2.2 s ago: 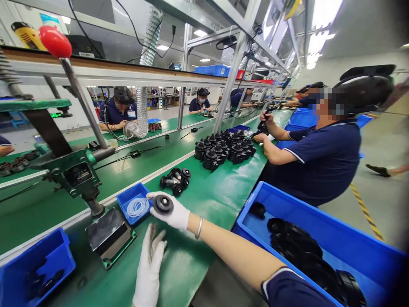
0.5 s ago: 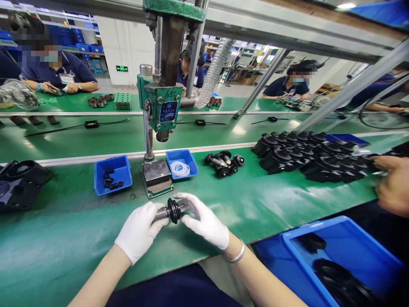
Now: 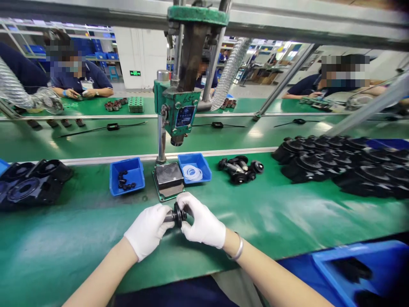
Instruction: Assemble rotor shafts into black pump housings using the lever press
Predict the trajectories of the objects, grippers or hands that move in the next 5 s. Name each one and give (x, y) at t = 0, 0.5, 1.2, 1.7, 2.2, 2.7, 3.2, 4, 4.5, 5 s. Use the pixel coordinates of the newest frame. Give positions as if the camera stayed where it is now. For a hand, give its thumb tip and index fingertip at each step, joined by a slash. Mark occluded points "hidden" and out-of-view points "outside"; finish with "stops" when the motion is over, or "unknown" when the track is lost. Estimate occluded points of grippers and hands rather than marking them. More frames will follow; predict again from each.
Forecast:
rotor shaft with black impeller: (174, 216) (168, 197) (168, 197) (185, 179) (193, 180) (197, 181) (189, 179) (177, 191) (180, 191) (175, 191)
small black rubber cap: hidden hidden hidden (168, 196) (175, 201) (183, 206) (165, 199) (159, 190) (164, 188) (160, 190)
left hand: (169, 221)/(170, 219) (130, 188)/(125, 196) (139, 172)/(138, 172) (164, 192)/(170, 191) unknown
right hand: (186, 225)/(181, 212) (176, 206)/(176, 197) (178, 203)/(178, 194) (191, 188)/(197, 180) (197, 190)/(202, 182) (199, 186)/(205, 178) (196, 185)/(201, 177) (187, 200)/(188, 190) (188, 196)/(191, 188) (183, 195)/(186, 189)

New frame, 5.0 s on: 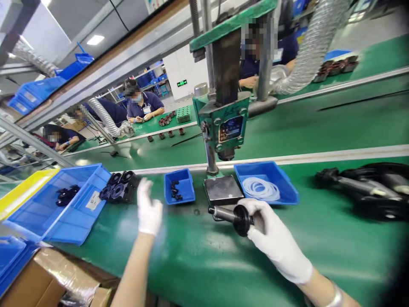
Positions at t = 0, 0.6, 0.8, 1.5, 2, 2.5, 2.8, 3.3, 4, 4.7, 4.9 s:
rotor shaft with black impeller: (233, 217) (230, 216) (230, 217) (234, 218) (239, 225) (261, 235) (245, 269) (239, 273) (238, 276) (236, 251) (235, 250)
small black rubber cap: (212, 211) (210, 209) (211, 210) (213, 211) (217, 217) (236, 221) (216, 257) hidden hidden hidden hidden
black pump housing: (130, 193) (147, 213) (154, 221) (176, 234) (195, 244) (201, 252) (191, 256) (207, 269) (218, 277) (228, 257) (229, 258)
left hand: (157, 203)/(150, 182) (148, 217)/(139, 205) (159, 227)/(140, 207) (175, 242)/(173, 218) (197, 246)/(197, 240) (200, 238)/(199, 235) (164, 228)/(177, 226) (184, 256)/(191, 242) (200, 264)/(207, 253) (237, 271)/(220, 217) (248, 286)/(216, 218)
right hand: (244, 224)/(248, 216) (238, 219)/(243, 212) (241, 220)/(245, 213) (246, 225)/(250, 214) (256, 236)/(256, 220) (293, 252)/(280, 230) (265, 286)/(276, 268) (270, 301)/(269, 280) (249, 301)/(243, 276) (231, 272)/(224, 240) (231, 271)/(222, 235)

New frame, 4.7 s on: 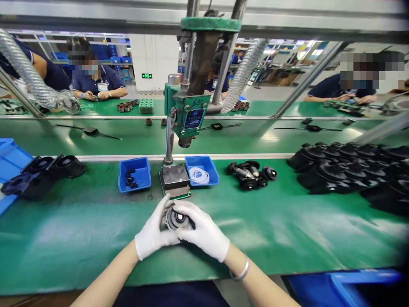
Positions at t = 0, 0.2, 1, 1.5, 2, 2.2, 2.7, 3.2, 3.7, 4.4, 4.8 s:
rotor shaft with black impeller: (180, 218) (179, 218) (178, 216) (182, 214) (185, 211) (190, 212) (177, 220) (183, 214) (183, 215) (182, 214) (188, 213)
black pump housing: (175, 223) (176, 224) (179, 223) (181, 225) (185, 219) (188, 221) (178, 226) (182, 221) (185, 220) (184, 221) (189, 221)
white sealing ring: hidden hidden hidden hidden hidden hidden hidden hidden hidden (197, 170) (189, 205)
left hand: (179, 232)/(170, 195) (184, 241)/(167, 196) (182, 236)/(164, 196) (186, 244)/(170, 203) (152, 221)/(146, 198) (152, 222)/(148, 200) (172, 246)/(161, 202) (187, 236)/(172, 195) (186, 234)/(173, 196) (184, 232)/(174, 198) (180, 222)/(174, 196)
right hand: (175, 235)/(172, 211) (174, 234)/(171, 208) (202, 214)/(195, 201) (175, 241)/(170, 219) (186, 231)/(178, 218) (182, 233)/(175, 219) (178, 242)/(179, 209) (205, 210)/(196, 199) (214, 186)/(205, 187) (199, 172)/(200, 171) (199, 199)/(196, 201)

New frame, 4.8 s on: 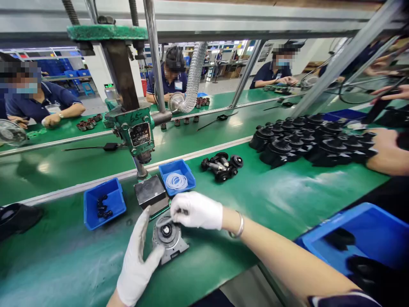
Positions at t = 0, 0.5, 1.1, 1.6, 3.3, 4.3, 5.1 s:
white sealing ring: (166, 221) (166, 231) (168, 230) (166, 226) (168, 229) (171, 231) hidden
black pump cover with spout: hidden hidden hidden hidden (385, 279) (201, 219) (167, 230)
left hand: (160, 244)/(149, 216) (153, 253)/(159, 251) (176, 245)/(152, 209) (174, 241)/(152, 209) (178, 244)/(156, 209) (176, 256)/(154, 214) (176, 261)/(164, 215)
right hand: (175, 211)/(173, 214) (177, 261)/(179, 240) (196, 208)/(182, 213) (205, 212)/(196, 221) (374, 278)/(387, 285) (197, 220)/(198, 209) (164, 232)/(156, 216)

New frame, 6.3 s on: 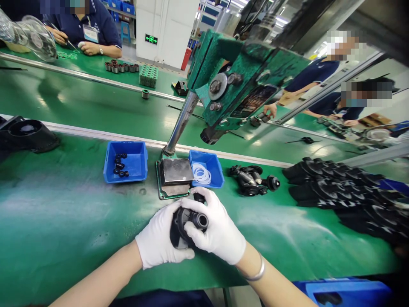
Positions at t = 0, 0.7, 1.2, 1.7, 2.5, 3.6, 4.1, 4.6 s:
black pump housing: (179, 232) (188, 215) (194, 164) (192, 164) (187, 161) hidden (204, 235) (204, 236)
black pump cover with spout: (193, 221) (188, 196) (196, 153) (195, 152) (191, 149) hidden (212, 221) (213, 223)
press lever with red knob: (337, 20) (337, 20) outside hidden hidden outside stops
left hand: (191, 253)/(190, 206) (191, 218)/(189, 180) (201, 175)/(193, 141) (198, 174)/(190, 141) (191, 178)/(184, 141) unknown
right hand: (189, 223)/(182, 203) (276, 187)/(264, 144) unknown

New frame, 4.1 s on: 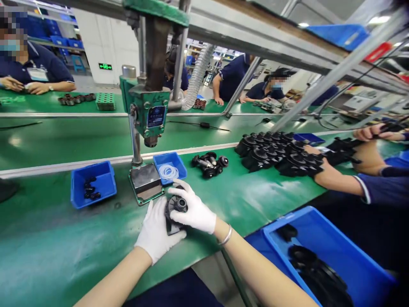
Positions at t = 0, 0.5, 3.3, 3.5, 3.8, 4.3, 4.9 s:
rotor shaft with black impeller: hidden hidden (204, 161) (223, 163) (185, 200) (169, 209) (162, 210)
right hand: (174, 215)/(171, 192) (171, 206)/(167, 201) (201, 160)/(202, 163) (210, 155)/(202, 158) (188, 192)/(168, 181) (184, 218)/(172, 190) (174, 218)/(168, 198)

